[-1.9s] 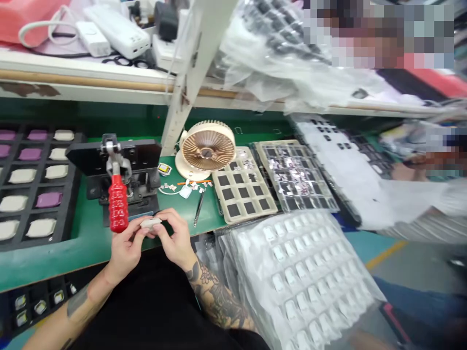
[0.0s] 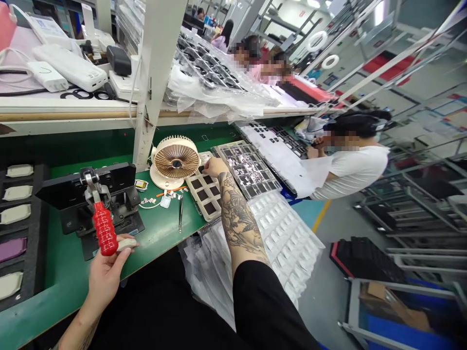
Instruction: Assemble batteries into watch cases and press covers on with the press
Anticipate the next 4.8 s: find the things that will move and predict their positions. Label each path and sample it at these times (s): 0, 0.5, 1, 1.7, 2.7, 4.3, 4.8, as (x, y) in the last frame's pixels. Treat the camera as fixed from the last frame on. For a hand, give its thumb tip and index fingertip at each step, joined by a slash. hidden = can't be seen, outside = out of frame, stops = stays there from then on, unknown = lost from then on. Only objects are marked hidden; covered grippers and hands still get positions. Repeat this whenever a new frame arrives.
red-handled press lever: (105, 229) (105, 229) (105, 229) (105, 229) (98, 146) (134, 150) (121, 182)
white watch case: (127, 244) (117, 249) (81, 251) (115, 250) (81, 277) outside outside
left hand: (131, 247)/(128, 241) (132, 245)/(130, 239) (106, 244)/(111, 235) (126, 250)/(131, 236) (113, 268)/(109, 247) (35, 270)/(42, 257) outside

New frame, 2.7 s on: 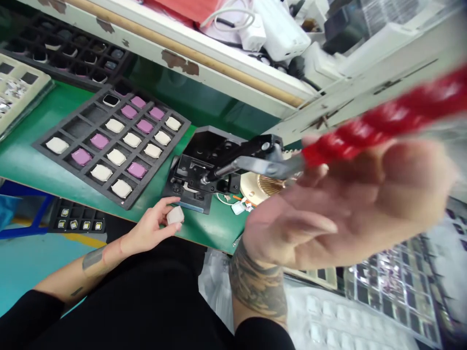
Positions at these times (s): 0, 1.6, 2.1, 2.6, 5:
red-handled press lever: (387, 122) (328, 147) (284, 172) (242, 195) (242, 195)
black foam tray: (117, 142) (117, 142) (117, 142) (127, 148) (149, 164)
white watch case: (175, 216) (147, 186) (106, 152) (79, 130) (57, 130)
left hand: (180, 224)/(181, 205) (147, 183)/(152, 177) (92, 131)/(92, 124) (91, 134)/(80, 119) (20, 160)/(22, 162)

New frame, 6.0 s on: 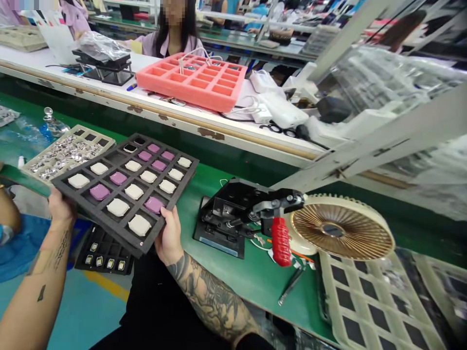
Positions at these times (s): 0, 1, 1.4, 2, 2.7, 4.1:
black foam tray: (128, 187) (154, 183) stops
white watch case: (130, 149) (140, 149) hidden hidden (238, 254) (262, 263)
black tweezers: (291, 285) (300, 284) (302, 283) (321, 297) (281, 282) (308, 297)
right hand: (161, 209)/(164, 198) (224, 270)/(221, 259) (293, 290)/(306, 279) (284, 285)/(289, 274) (250, 271)/(250, 265) (295, 292)/(294, 285)

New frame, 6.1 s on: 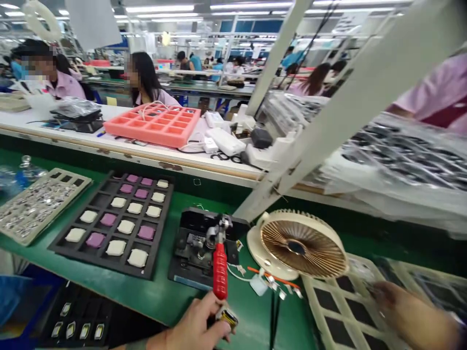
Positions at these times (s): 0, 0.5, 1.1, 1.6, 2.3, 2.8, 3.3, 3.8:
white watch case: (228, 317) (220, 313) (210, 308) (218, 311) (232, 336) (242, 328) (199, 291) (183, 286)
white watch back cover: hidden hidden hidden hidden hidden outside (268, 338) (181, 301)

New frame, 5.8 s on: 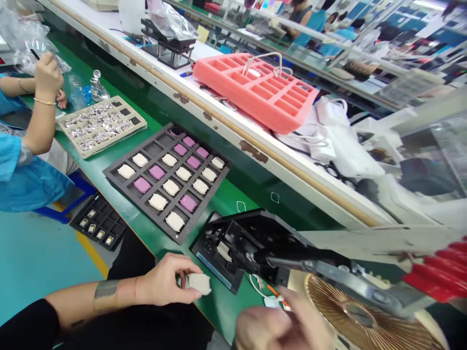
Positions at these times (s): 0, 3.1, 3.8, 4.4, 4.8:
white watch case: (198, 284) hidden hidden (164, 157) (164, 157)
black tweezers: hidden (281, 335) outside (257, 348) outside
white watch back cover: (198, 283) hidden hidden (164, 157) (164, 157)

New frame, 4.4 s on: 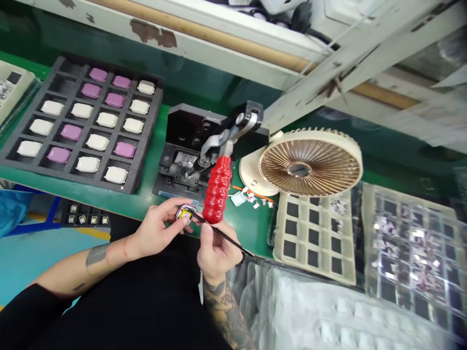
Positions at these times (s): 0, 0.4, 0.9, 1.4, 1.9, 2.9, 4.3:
purple watch case: (185, 213) (186, 205) (187, 208) (187, 211) (202, 209) (198, 215) (201, 218)
black tweezers: (221, 233) (242, 242) (272, 244) (288, 170) (250, 217) (248, 221) (248, 221)
thin white liner ring: hidden hidden (220, 224) (228, 160) (236, 104) stops
left hand: (190, 220)/(194, 203) (191, 211)/(191, 195) (190, 203)/(190, 193) (190, 213)/(191, 204) (206, 214)/(204, 202) (198, 220)/(202, 214) (201, 222)/(205, 216)
right hand: (204, 223)/(205, 219) (221, 234)/(226, 227) (263, 239)/(260, 237) (281, 166)/(276, 158) (238, 224)/(248, 216) (285, 221)/(283, 214) (432, 245)/(426, 248)

